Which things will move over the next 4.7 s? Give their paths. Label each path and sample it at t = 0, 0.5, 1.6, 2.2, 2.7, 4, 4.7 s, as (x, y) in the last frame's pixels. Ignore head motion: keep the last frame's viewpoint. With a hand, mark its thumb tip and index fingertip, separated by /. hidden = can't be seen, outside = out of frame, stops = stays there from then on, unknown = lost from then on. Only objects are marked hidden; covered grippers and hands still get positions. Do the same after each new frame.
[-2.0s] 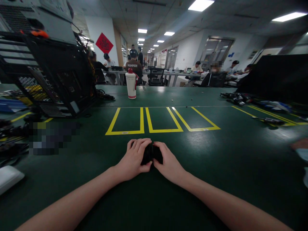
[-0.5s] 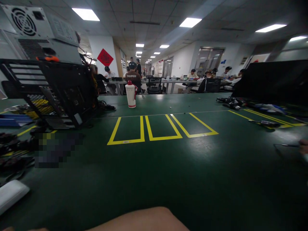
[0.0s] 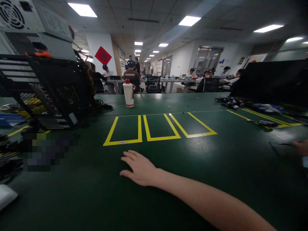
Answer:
right hand: (120, 176)/(120, 159) (150, 161)/(146, 154) (146, 161)/(146, 151) (147, 158)/(146, 152) stops

